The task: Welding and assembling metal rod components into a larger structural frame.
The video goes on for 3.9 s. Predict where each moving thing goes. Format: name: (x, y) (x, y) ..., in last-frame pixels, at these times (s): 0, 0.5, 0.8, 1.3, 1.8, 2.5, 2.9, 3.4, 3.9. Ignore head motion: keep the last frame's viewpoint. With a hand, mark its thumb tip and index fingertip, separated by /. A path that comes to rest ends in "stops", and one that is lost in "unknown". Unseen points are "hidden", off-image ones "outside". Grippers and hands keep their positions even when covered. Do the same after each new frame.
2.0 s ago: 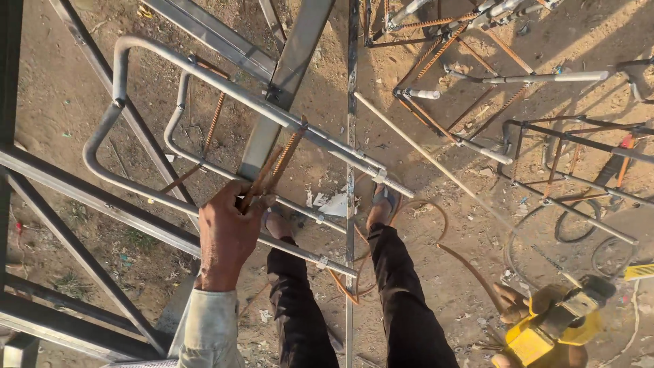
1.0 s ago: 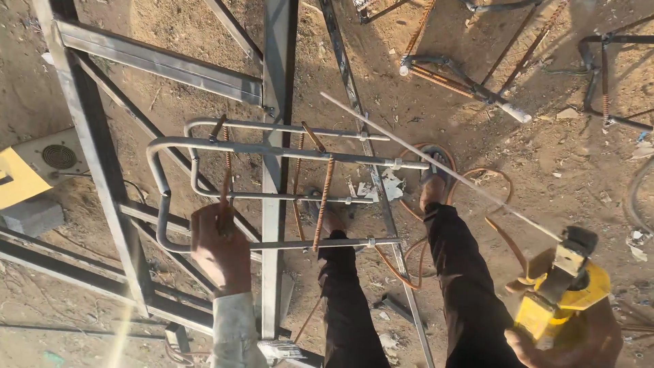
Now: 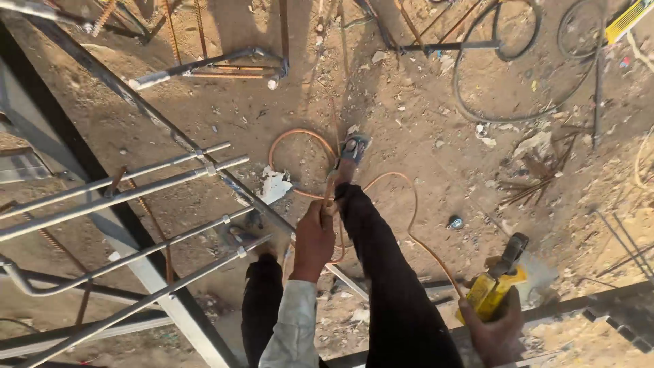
yellow electrode holder with welding rod: (493, 286) (469, 243) (443, 239) (345, 269) (323, 282) (400, 279) (372, 321) (384, 281) (404, 226)
short rusty rebar piece: (328, 196) (79, 270) outside outside outside outside outside (179, 313) (313, 155)
left hand: (330, 213)/(330, 205) (102, 298)/(85, 283) (2, 296)/outside (12, 296)/outside (17, 293)/(5, 286) (12, 301)/outside (18, 301)/(1, 285) (178, 330)/(180, 325) (321, 161)/(324, 161)
right hand: (463, 302)/(486, 284) (449, 246)/(462, 218) (433, 244)/(449, 209) (326, 296)/(349, 241) (310, 303)/(327, 250) (377, 281)/(386, 261) (345, 321)/(375, 307) (358, 285)/(382, 272) (393, 231)/(399, 217)

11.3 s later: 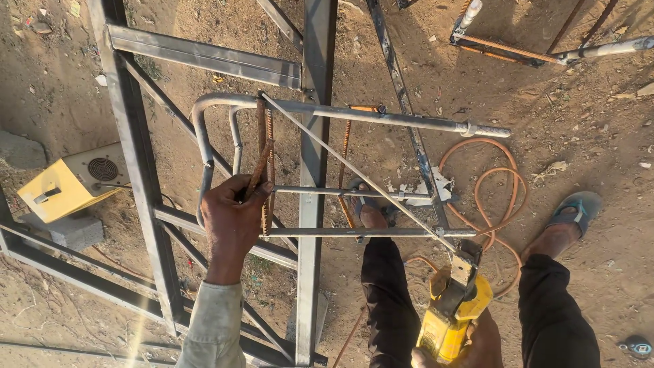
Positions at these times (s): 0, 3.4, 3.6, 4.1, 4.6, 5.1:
yellow electrode holder with welding rod: (453, 307) (448, 301) (455, 294) (469, 289) (460, 287) (456, 304)
short rusty rebar piece: (257, 172) (254, 171) (254, 170) (252, 173) (249, 174) (238, 170)
longer rusty rebar piece: (264, 164) (260, 166) (260, 167) (258, 170) (254, 172) (245, 170)
left hand: (270, 186)/(263, 178) (267, 187)/(258, 180) (266, 187)/(256, 179) (264, 187)/(257, 181) (261, 190)/(252, 184) (249, 187)/(241, 181)
right hand: (429, 367)/(455, 304) (448, 362)/(422, 308) (468, 325)/(427, 288) (482, 317)/(437, 279) (474, 308)/(437, 271) (434, 334)/(450, 277)

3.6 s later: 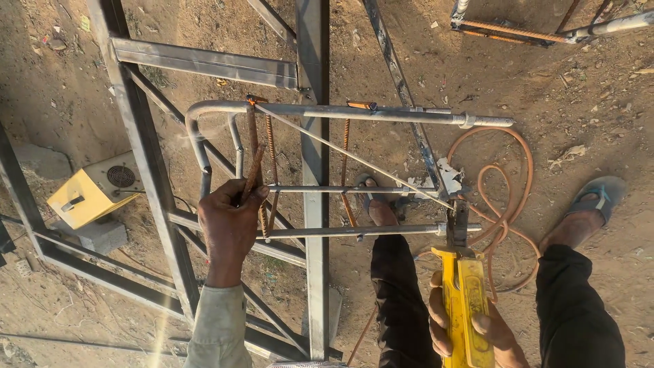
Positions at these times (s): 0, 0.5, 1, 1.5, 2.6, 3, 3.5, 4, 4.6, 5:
yellow electrode holder with welding rod: (463, 291) (476, 287) (466, 285) (463, 302) (476, 306) (427, 280) (392, 258) (400, 257) stops
short rusty rebar piece: (252, 174) (251, 177) (249, 178) (238, 175) (226, 163) (233, 159) stops
longer rusty rebar piece: (259, 171) (256, 174) (253, 176) (245, 174) (228, 159) (231, 162) stops
left hand: (265, 190)/(256, 183) (263, 190)/(257, 185) (261, 193)/(253, 188) (250, 191)/(242, 185) (233, 175)/(226, 172) (237, 172)/(229, 167) (232, 175)/(227, 170) (237, 177)/(230, 169) (243, 170)/(240, 169) (242, 172)/(237, 168)
right hand: (476, 323)/(434, 285) (488, 316)/(443, 277) (480, 307)/(443, 268) (440, 333)/(457, 274) (435, 360)/(463, 277) (396, 336)/(418, 259) (363, 306)/(390, 233) (373, 305)/(397, 233) (373, 309)/(393, 240) (372, 310)/(395, 243)

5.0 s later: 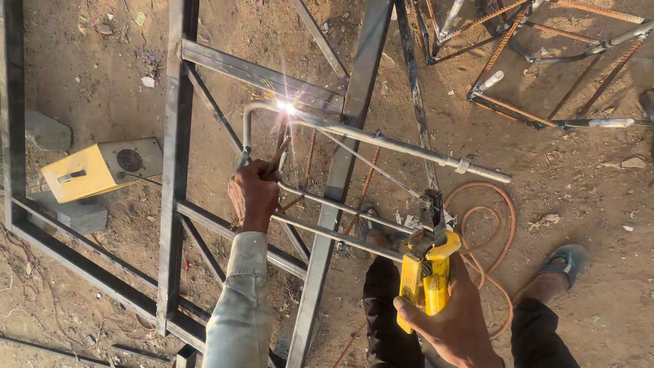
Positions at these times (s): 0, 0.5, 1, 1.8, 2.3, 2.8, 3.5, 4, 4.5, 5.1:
yellow electrode holder with welding rod: (427, 266) (426, 265) (425, 264) (423, 263) (422, 261) (426, 265) (422, 261) (423, 262) (525, 265) (553, 269)
short rusty rebar piece: (275, 160) (275, 160) hidden hidden (276, 159) (276, 160) (275, 158) (277, 158) (274, 156) (271, 147)
left hand: (278, 172)/(275, 168) (277, 172)/(276, 170) (271, 179)/(276, 172) (278, 175)/(276, 171) (274, 175)/(272, 170) (277, 170)/(274, 165) (275, 171)/(269, 165) (277, 173)/(273, 167) (275, 170)/(270, 163) (272, 160)/(266, 153)
right hand: (399, 304)/(422, 251) (398, 303)/(420, 249) (397, 302)/(418, 250) (394, 299)/(418, 248) (395, 298)/(417, 248) (398, 299)/(424, 249) (397, 296)/(417, 251) (423, 275)/(418, 253) (497, 293)/(502, 245) (522, 298)/(534, 248)

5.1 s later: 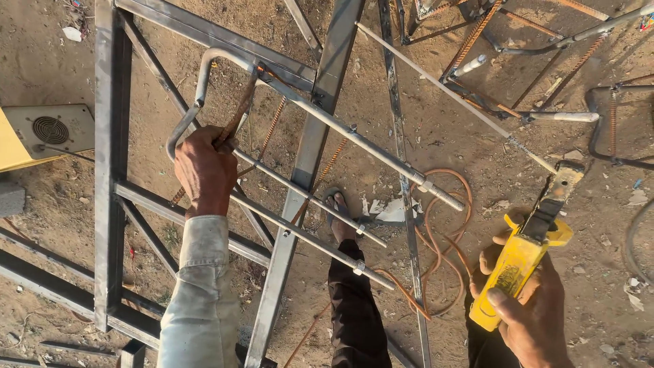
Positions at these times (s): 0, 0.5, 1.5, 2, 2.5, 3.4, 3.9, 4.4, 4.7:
yellow electrode holder with welding rod: (519, 261) (531, 272) (529, 286) (539, 282) (607, 304) (598, 258) (543, 247) (564, 249) (586, 261)
short rusty rebar piece: (231, 125) (238, 124) (232, 115) hidden hidden (238, 110) (227, 99) (217, 107) (214, 109)
longer rusty rebar piece: (218, 140) (222, 143) (212, 141) hidden hidden (221, 138) (202, 135) (193, 142) (193, 146)
left hand: (231, 139)/(225, 131) (236, 142)/(229, 134) (218, 142)/(222, 128) unknown
right hand: (490, 290)/(500, 240) (503, 307)/(512, 253) (506, 313)/(521, 255) (514, 313)/(528, 256) (563, 336)/(577, 275) (560, 286)/(582, 235) (519, 262)/(540, 221) (532, 270)/(551, 227) (555, 284)/(573, 237)

